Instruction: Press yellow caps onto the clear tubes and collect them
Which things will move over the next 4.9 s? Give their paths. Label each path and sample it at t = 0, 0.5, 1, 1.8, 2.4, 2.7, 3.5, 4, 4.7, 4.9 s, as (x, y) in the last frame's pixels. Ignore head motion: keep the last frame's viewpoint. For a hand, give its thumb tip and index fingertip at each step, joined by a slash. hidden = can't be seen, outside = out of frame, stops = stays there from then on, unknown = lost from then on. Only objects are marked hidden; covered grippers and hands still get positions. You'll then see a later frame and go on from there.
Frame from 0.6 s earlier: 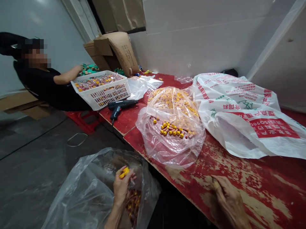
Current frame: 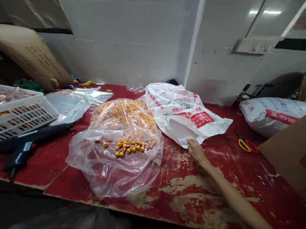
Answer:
yellow cap with pink insert: hidden hidden (121, 162) (173, 190) (179, 174) (183, 150) stops
yellow cap with pink insert: hidden hidden hidden hidden hidden (122, 154) (161, 181) (169, 184) (170, 185) (172, 187)
clear plastic tube: hidden hidden hidden hidden hidden hidden hidden (176, 180) (178, 182) (179, 188)
right hand: (189, 144)/(185, 142) (188, 130)/(189, 128) (186, 141)/(187, 137) (179, 188)/(176, 187) (182, 174)/(183, 177) (188, 152)/(185, 149) (186, 140)/(185, 140) (178, 178)/(172, 172) (179, 183)/(179, 178) (175, 190)/(173, 187)

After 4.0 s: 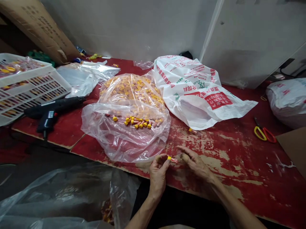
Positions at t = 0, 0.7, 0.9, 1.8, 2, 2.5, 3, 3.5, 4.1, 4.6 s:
yellow cap with pink insert: (172, 159) (173, 161) (174, 162) (182, 132) stops
yellow cap with pink insert: hidden hidden hidden hidden hidden (147, 133) (149, 140) (170, 152) (173, 151) (175, 156)
clear plastic tube: (180, 156) (181, 159) (181, 164) (186, 138) stops
left hand: (170, 160)/(167, 156) (172, 162)/(170, 158) (173, 163)/(173, 158) (149, 126)/(150, 126) (150, 129)/(152, 127) (147, 134)/(149, 133) (148, 141)/(146, 139) (170, 155)/(168, 152) (171, 154)/(169, 149) (174, 158)/(176, 154)
right hand: (182, 155)/(176, 150) (182, 160)/(182, 156) (178, 165)/(175, 162) (200, 119)/(199, 117) (202, 118)/(204, 118) (203, 121)/(204, 120) (203, 119)/(204, 115) unknown

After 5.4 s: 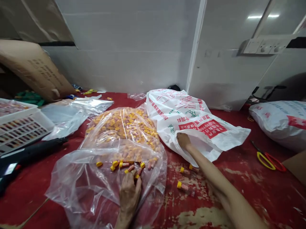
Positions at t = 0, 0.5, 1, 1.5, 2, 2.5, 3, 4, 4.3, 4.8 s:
yellow cap with pink insert: (138, 174) (138, 176) (147, 193) (172, 201) (177, 204) (181, 212) (185, 184) (187, 181) stops
yellow cap with pink insert: hidden hidden hidden hidden hidden hidden hidden (130, 175) (135, 179) (161, 192)
clear plastic tube: hidden hidden hidden (190, 169) (193, 196) (190, 212) hidden (192, 186) stops
left hand: (138, 175)/(139, 169) (137, 179)/(138, 175) (147, 199)/(145, 195) (172, 211)/(168, 204) (176, 217)/(173, 209) (178, 222)/(177, 206) (144, 178)/(145, 171) (125, 178)/(131, 172) (132, 182)/(135, 182) (160, 200)/(158, 192)

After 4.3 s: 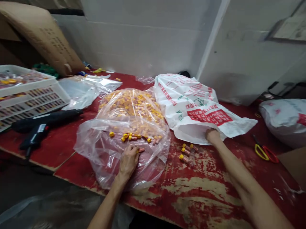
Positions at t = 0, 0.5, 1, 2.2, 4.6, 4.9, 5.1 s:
yellow cap with pink insert: (141, 150) (163, 160) (179, 171) (184, 165) stops
yellow cap with pink insert: hidden hidden hidden (137, 149) (202, 162) stops
left hand: (139, 151)/(141, 152) (163, 164)/(161, 159) (177, 176)/(176, 167) (138, 150)/(137, 147) (150, 145)/(152, 143) (151, 146)/(153, 145) (152, 147)/(151, 143)
right hand: (206, 135)/(208, 134) (202, 144)/(198, 140) (186, 175)/(181, 171) (205, 135)/(208, 134) unknown

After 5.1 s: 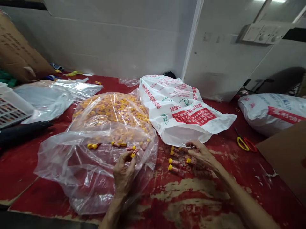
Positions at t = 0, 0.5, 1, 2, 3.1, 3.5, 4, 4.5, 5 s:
yellow cap with pink insert: (135, 152) (169, 177) (173, 182) (171, 177) stops
yellow cap with pink insert: hidden hidden hidden (131, 167) (182, 177) (190, 175) (190, 175) (190, 175) (226, 187)
clear plastic tube: (185, 149) (187, 165) (180, 181) (176, 177) stops
left hand: (137, 156)/(136, 151) (167, 185)/(164, 176) (169, 190)/(171, 180) (130, 165)/(127, 164) (136, 163)/(140, 160) (124, 144)/(122, 145) (125, 149)/(124, 149) (136, 145)/(132, 146) (134, 145)/(129, 146)
right hand: (189, 149)/(185, 146) (185, 175)/(188, 159) (173, 185)/(174, 182) unknown

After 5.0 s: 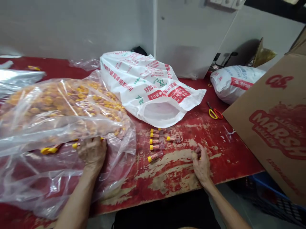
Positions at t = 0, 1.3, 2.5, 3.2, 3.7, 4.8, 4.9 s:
yellow cap with pink insert: (198, 151) (175, 138) stops
yellow cap with pink insert: hidden (160, 167) (162, 139) stops
yellow cap with pink insert: hidden hidden (129, 160) (154, 164) (168, 163) (149, 158) (149, 158)
left hand: (106, 139)/(100, 141) (153, 169)/(158, 165) (130, 162)/(126, 159) (152, 165)/(151, 160) (149, 164)/(154, 156) (137, 171)/(139, 162) (141, 172)/(145, 163)
right hand: (194, 152)/(197, 143) (164, 170)/(161, 166) (165, 116)/(162, 114) (172, 161)/(164, 158) (177, 168)/(172, 160) (154, 105)/(156, 103) (155, 105)/(157, 102)

